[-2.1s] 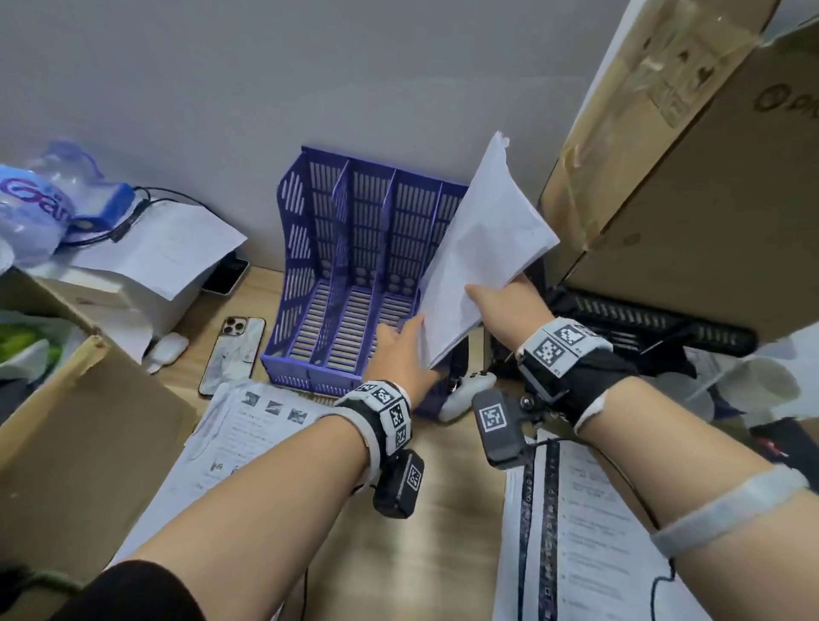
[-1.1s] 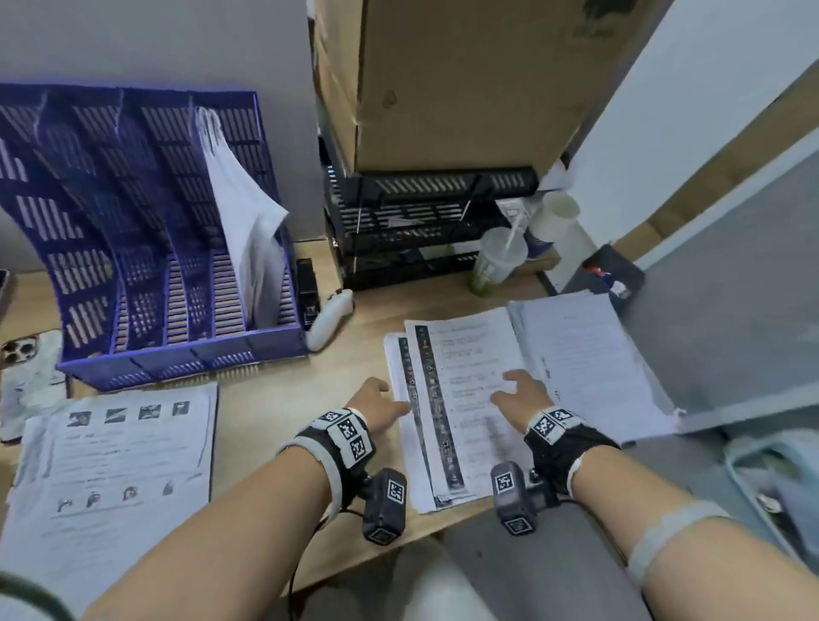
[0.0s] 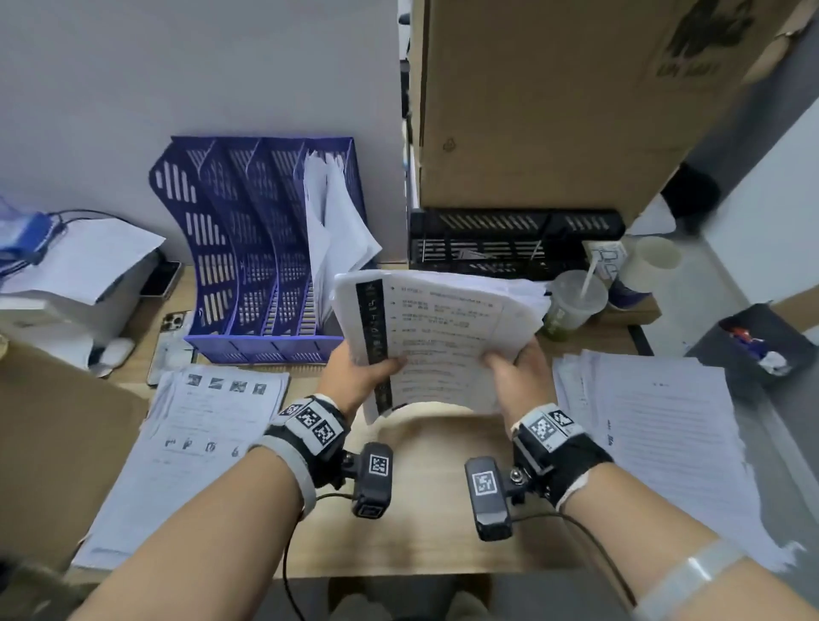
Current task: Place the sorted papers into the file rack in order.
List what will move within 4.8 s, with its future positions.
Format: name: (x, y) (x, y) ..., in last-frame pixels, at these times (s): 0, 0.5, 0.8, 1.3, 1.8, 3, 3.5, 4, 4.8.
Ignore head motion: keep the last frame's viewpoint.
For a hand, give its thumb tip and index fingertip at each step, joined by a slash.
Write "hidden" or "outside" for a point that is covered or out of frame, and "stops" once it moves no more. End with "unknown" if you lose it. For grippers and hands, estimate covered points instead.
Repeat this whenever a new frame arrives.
paper stack with black stripe: (438, 339) (417, 368) (301, 360) (148, 227) (227, 210) (255, 216) stops
thick text paper stack: (672, 442) (672, 442) (672, 442) (672, 442) (672, 442) (672, 442) (689, 457) (639, 432) (478, 373)
left hand: (405, 365)/(396, 341) (388, 381)/(383, 374) (296, 389)/(291, 382) (194, 315)/(207, 304) (285, 321)/(263, 255) unknown
right hand: (483, 356)/(488, 331) (453, 379)/(453, 377) (360, 340)/(363, 327) (106, 277)/(194, 256) (257, 247)/(264, 231) (427, 335)/(421, 342) (705, 479)/(719, 465) (646, 462)/(661, 443) (519, 378)/(525, 368)

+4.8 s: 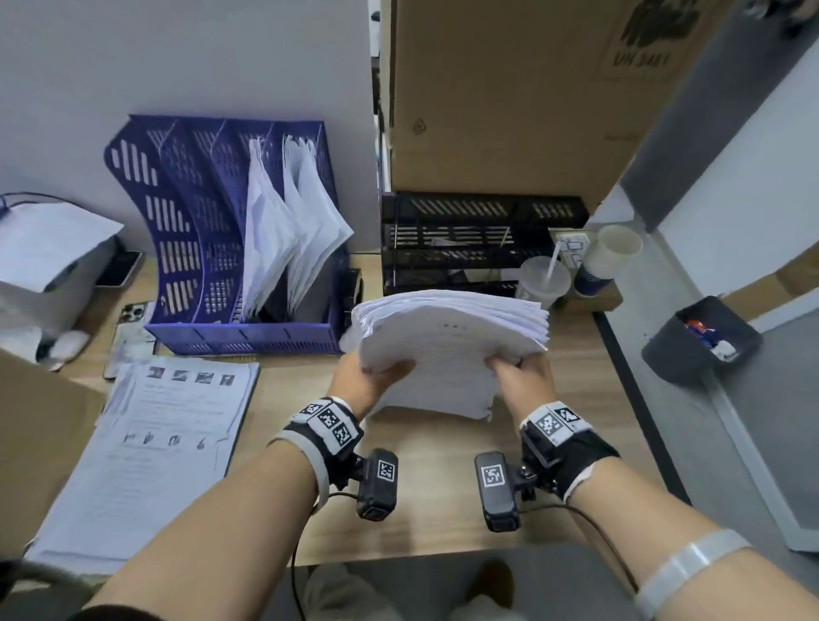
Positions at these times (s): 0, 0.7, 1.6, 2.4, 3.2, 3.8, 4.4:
thick text paper stack: (448, 348) (139, 334) outside outside outside outside outside
paper stack with printed pictures: (151, 455) (151, 455) (151, 455) (151, 455) (151, 455) (253, 458) (240, 456)
left hand: (413, 361)/(402, 348) (209, 357)/(209, 360) (158, 313)/(119, 247) (160, 309)/(139, 245) (139, 308)/(132, 306) (147, 420)/(114, 396) (127, 456)/(103, 430)
right hand: (489, 357)/(494, 348) (251, 297)/(265, 290) (76, 212)/(60, 206) (116, 198)/(107, 191) (105, 276)/(116, 243) (214, 423)/(235, 429) (190, 435)/(235, 421)

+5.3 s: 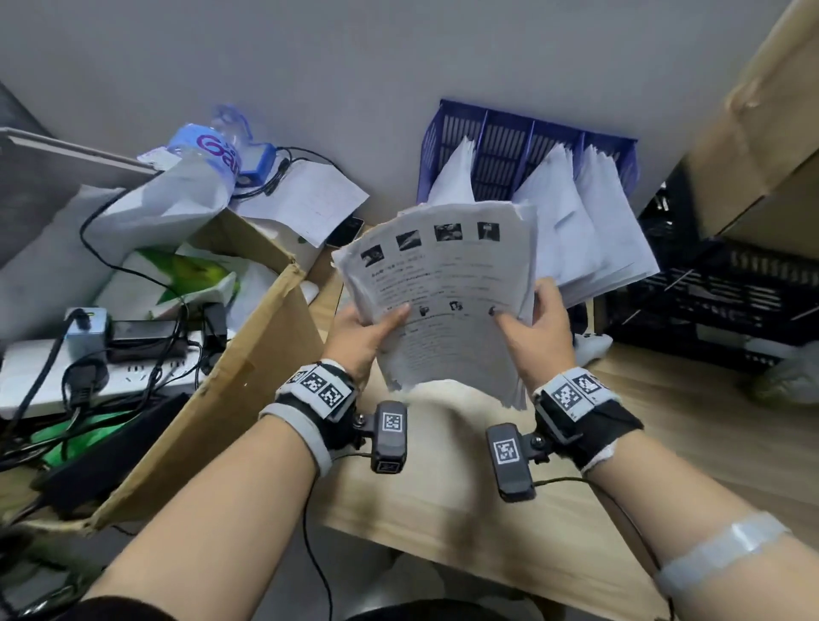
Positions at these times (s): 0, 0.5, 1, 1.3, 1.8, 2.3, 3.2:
thick text paper stack: (453, 179) (453, 179) (453, 179) (453, 179) (410, 158) (407, 174) (400, 165)
paper stack with printed pictures: (445, 297) (506, 336) (570, 294) (515, 298) (437, 293) (511, 225) (480, 205)
left hand: (410, 311)/(403, 301) (457, 344)/(458, 345) (493, 356)/(516, 308) (446, 316)/(464, 291) (414, 265)/(420, 248) (418, 263)/(412, 237) (417, 259)/(408, 239)
right hand: (497, 312)/(514, 305) (523, 361)/(560, 368) (484, 304)/(477, 317) (465, 338)/(471, 353) (431, 344)/(424, 351) (518, 238)/(518, 233) (456, 256)/(479, 256)

